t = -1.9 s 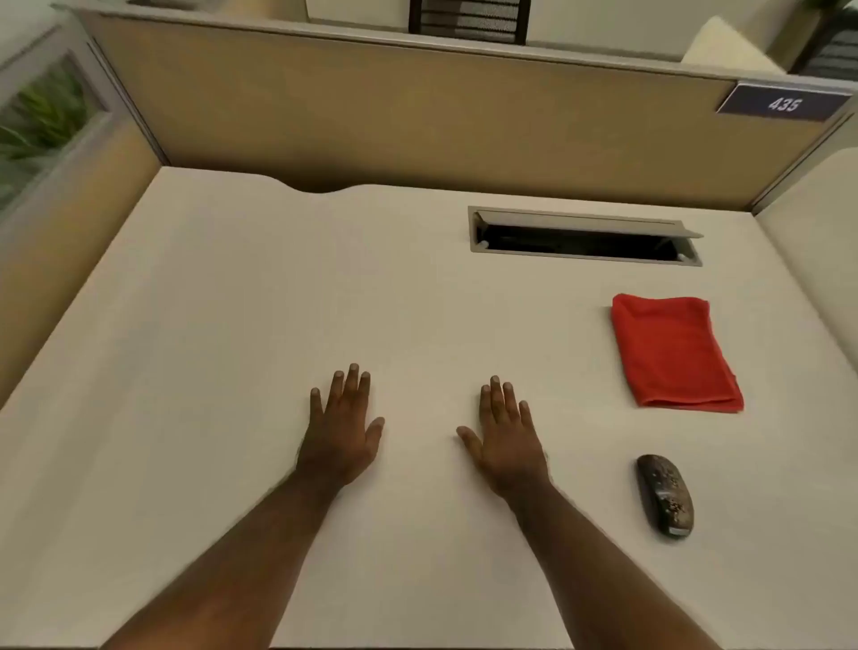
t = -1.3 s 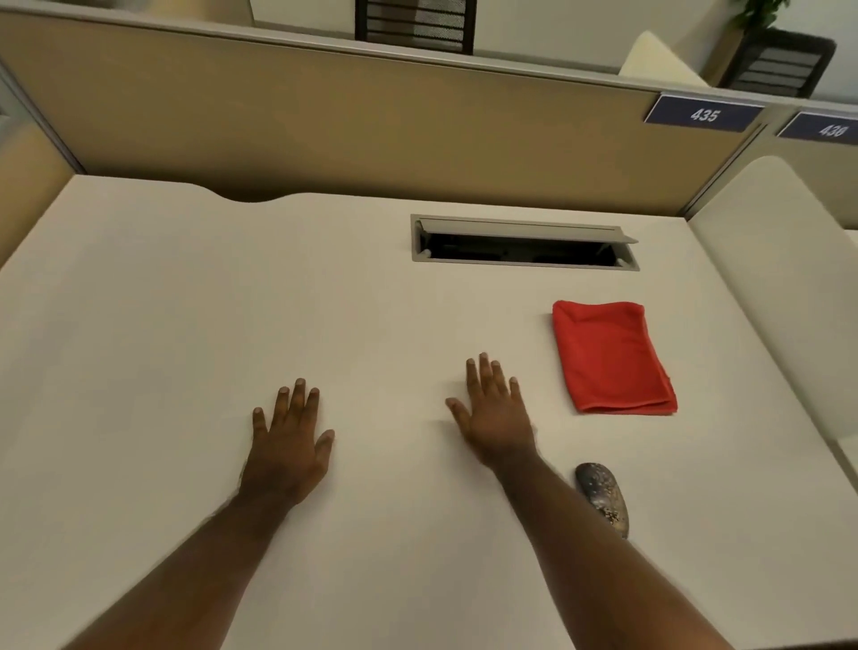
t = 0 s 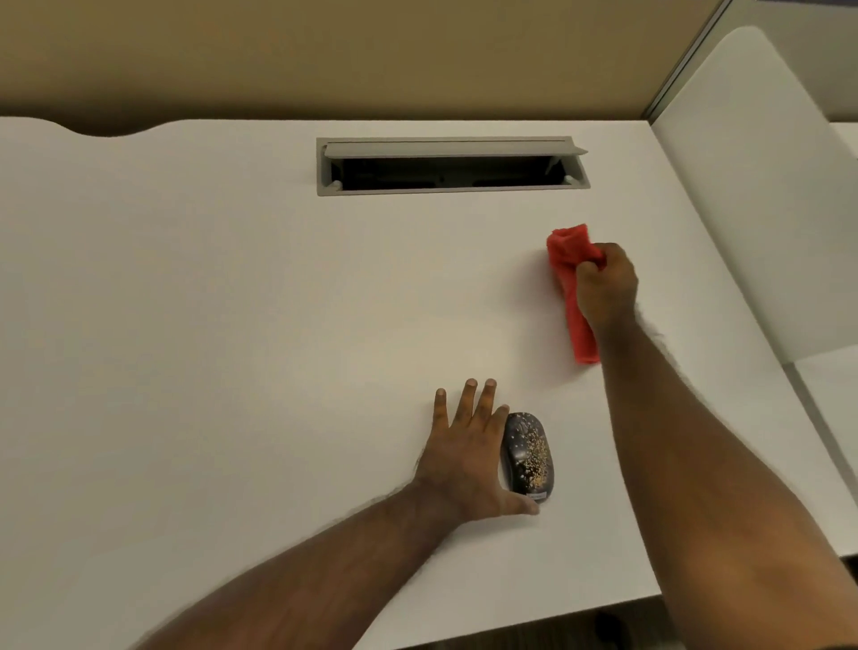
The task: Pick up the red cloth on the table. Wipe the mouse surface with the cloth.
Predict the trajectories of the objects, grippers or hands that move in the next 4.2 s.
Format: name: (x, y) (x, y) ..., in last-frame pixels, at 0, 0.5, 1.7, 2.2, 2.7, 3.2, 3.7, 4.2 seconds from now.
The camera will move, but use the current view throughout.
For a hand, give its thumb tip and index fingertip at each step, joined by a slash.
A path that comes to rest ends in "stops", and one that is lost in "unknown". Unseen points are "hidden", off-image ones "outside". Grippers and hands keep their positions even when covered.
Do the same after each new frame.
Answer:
red cloth: (574, 288) (816, 375) (643, 480) (628, 469) (626, 478) (627, 478) (626, 482) (635, 496)
right hand: (590, 269)/(584, 253) outside/(843, 292) (549, 423)/(537, 410) (537, 412)/(535, 406) (544, 422)/(541, 422) (539, 422)/(536, 420) (542, 427)/(538, 424) (550, 450)/(543, 444)

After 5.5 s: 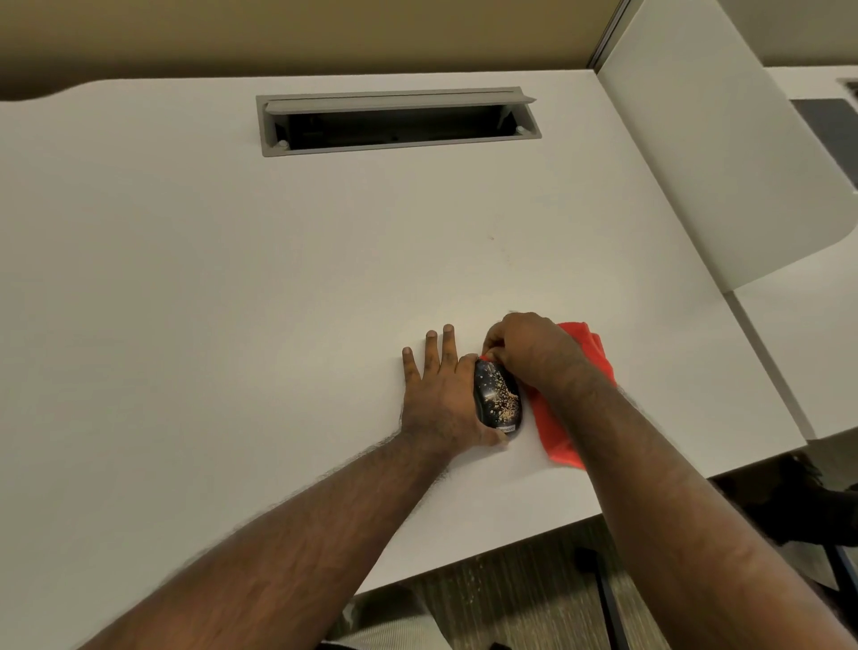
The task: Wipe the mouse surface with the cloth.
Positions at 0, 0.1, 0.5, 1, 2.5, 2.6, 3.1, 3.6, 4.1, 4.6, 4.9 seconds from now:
red cloth: (570, 393) (569, 389) (564, 382) (573, 381) (576, 395) (577, 398) (593, 406) (595, 408) (585, 407) (590, 414) (582, 403)
right hand: (491, 351)/(485, 352) (488, 352)/(480, 353) (486, 357)/(479, 360) (489, 348)/(483, 350) (501, 349)/(493, 352) (503, 355)/(495, 357) (518, 375)/(509, 376) (520, 373)/(512, 375) (514, 365)/(508, 367) (518, 376)/(512, 376) (509, 348)/(498, 352)

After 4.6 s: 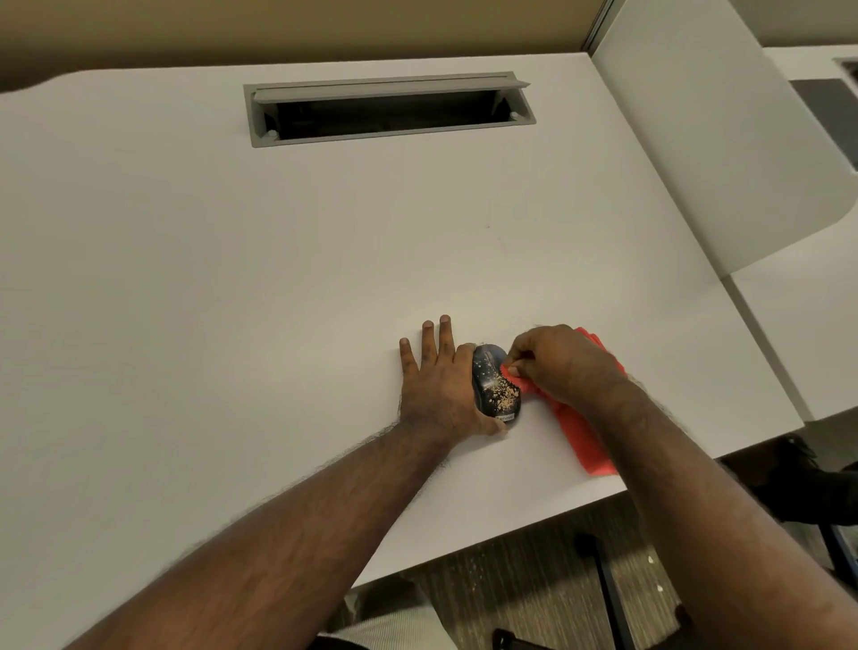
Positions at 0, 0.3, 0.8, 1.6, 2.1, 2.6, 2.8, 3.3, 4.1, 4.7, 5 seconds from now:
red cloth: (589, 401) (581, 390) (607, 406) (613, 405) (604, 413) (601, 409) (593, 401) (588, 416) (573, 404) (570, 393) (570, 393)
right hand: (516, 364)/(509, 364) (506, 337)/(495, 341) (522, 392)/(517, 390) (520, 419)/(520, 417) (514, 380)/(513, 378) (513, 363)/(507, 361) (505, 351)/(499, 350) (511, 360)/(505, 361) (502, 344)/(497, 345) (491, 334)/(486, 337) (496, 338)/(490, 341)

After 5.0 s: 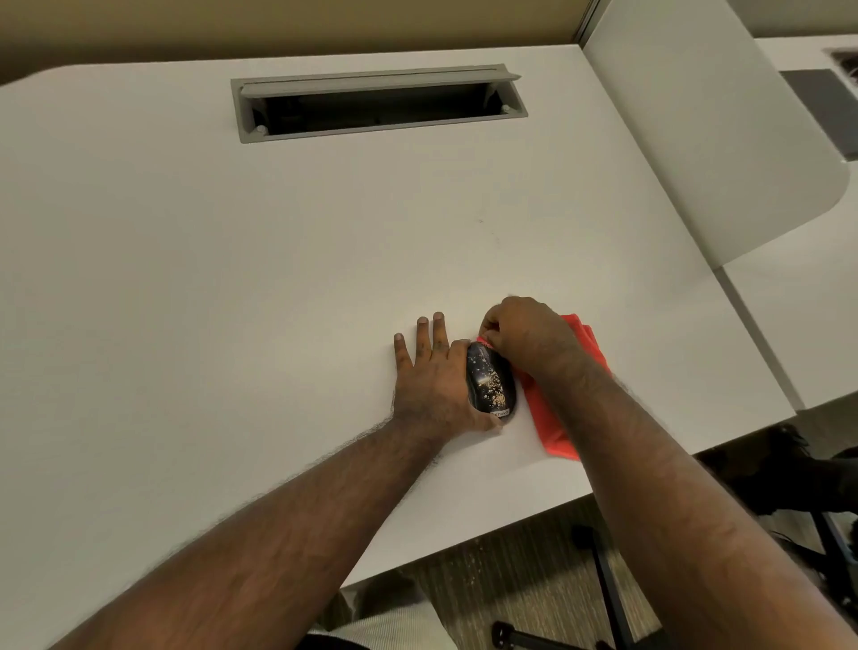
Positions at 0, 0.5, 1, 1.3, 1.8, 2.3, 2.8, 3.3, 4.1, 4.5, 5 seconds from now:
red cloth: (564, 386) (588, 409) (597, 412) (579, 395) (607, 417) (610, 430) (604, 433) (604, 434) (593, 433) stops
left hand: (505, 420)/(465, 335) (507, 420)/(465, 336) (505, 420)/(465, 335) (503, 422)/(466, 334) (506, 421)/(464, 335) (506, 420)/(463, 334) (490, 364)/(470, 322) (509, 367)/(470, 337) stops
right hand: (490, 333)/(484, 336) (514, 373)/(507, 373) (516, 374)/(511, 374) (503, 337)/(495, 339) (518, 389)/(510, 385) (510, 426)/(511, 423) (514, 405)/(515, 401) (515, 400)/(515, 396) (503, 407)/(505, 397) (489, 425)/(491, 416) (493, 424)/(494, 418)

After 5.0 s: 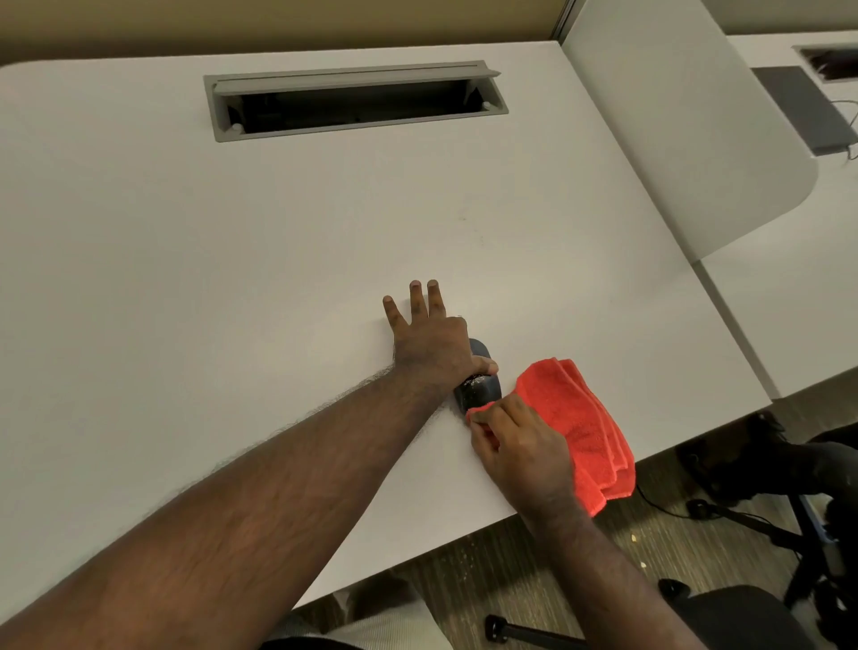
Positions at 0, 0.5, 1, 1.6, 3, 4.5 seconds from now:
red cloth: (578, 429) (571, 424) (572, 422) (587, 422) (560, 415) (536, 409)
left hand: (495, 365)/(454, 334) (495, 367)/(454, 333) (495, 366)/(454, 334) (478, 422)/(444, 327) (495, 414)/(451, 333) (494, 417)/(453, 333)
right hand: (479, 423)/(481, 416) (470, 413)/(471, 408) (476, 420)/(478, 412) (493, 403)/(498, 396) (496, 355)/(490, 353) (485, 329)/(476, 332)

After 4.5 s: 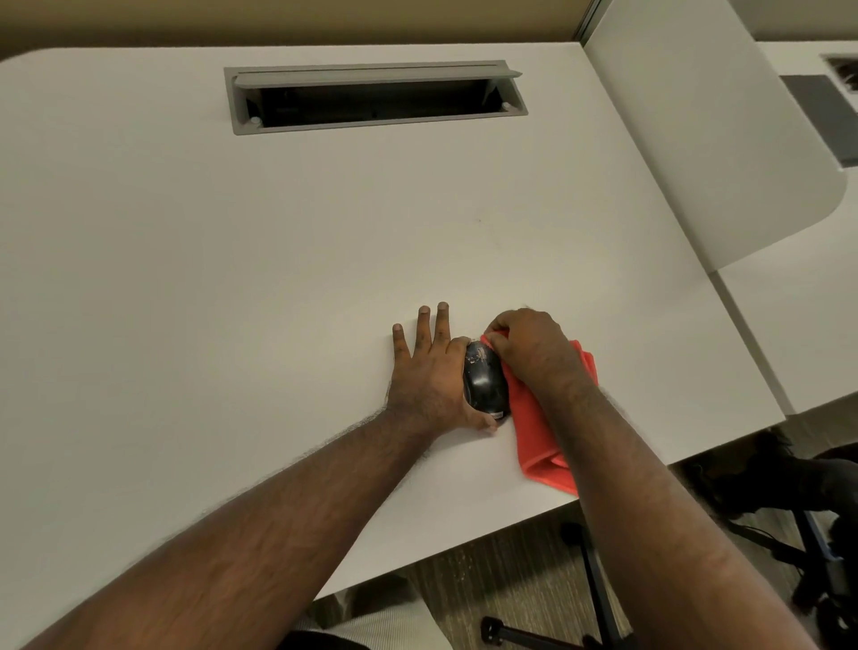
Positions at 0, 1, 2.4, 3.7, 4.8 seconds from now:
red cloth: (547, 415) (548, 410) (567, 413) (578, 430) (548, 413)
left hand: (505, 423)/(465, 335) (503, 427)/(463, 334) (499, 428)/(466, 338) (496, 381)/(465, 336) (495, 395)/(457, 351)
right hand: (499, 333)/(489, 336) (470, 347)/(471, 348) (494, 409)/(478, 397) (484, 434)/(482, 423) (485, 338)/(486, 339)

